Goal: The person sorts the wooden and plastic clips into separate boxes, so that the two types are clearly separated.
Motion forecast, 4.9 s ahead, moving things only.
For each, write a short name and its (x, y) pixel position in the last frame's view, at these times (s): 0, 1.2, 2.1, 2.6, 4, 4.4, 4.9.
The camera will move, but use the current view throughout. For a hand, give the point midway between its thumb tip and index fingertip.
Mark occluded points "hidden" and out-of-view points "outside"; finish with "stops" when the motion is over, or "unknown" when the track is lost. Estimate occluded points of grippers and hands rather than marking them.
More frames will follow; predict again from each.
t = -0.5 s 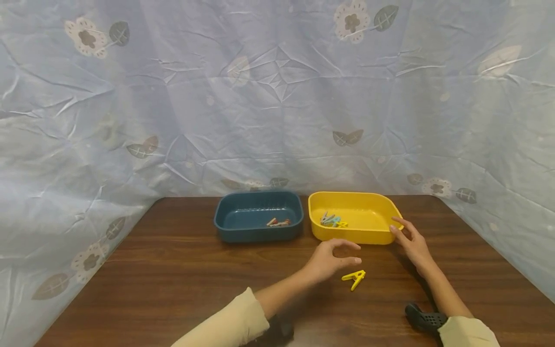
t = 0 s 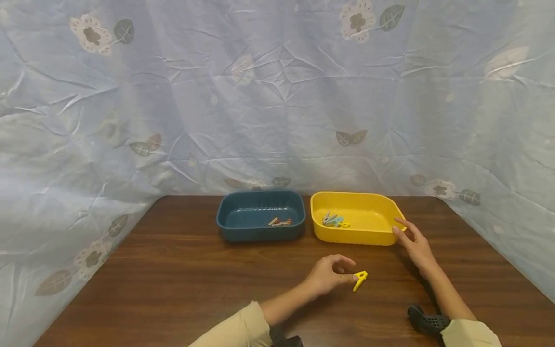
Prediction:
yellow plastic clip: (358, 279) (358, 277) (359, 263) (359, 246) (341, 216) stops
left hand: (355, 270) (352, 277) (352, 262) (354, 245) (338, 214) stops

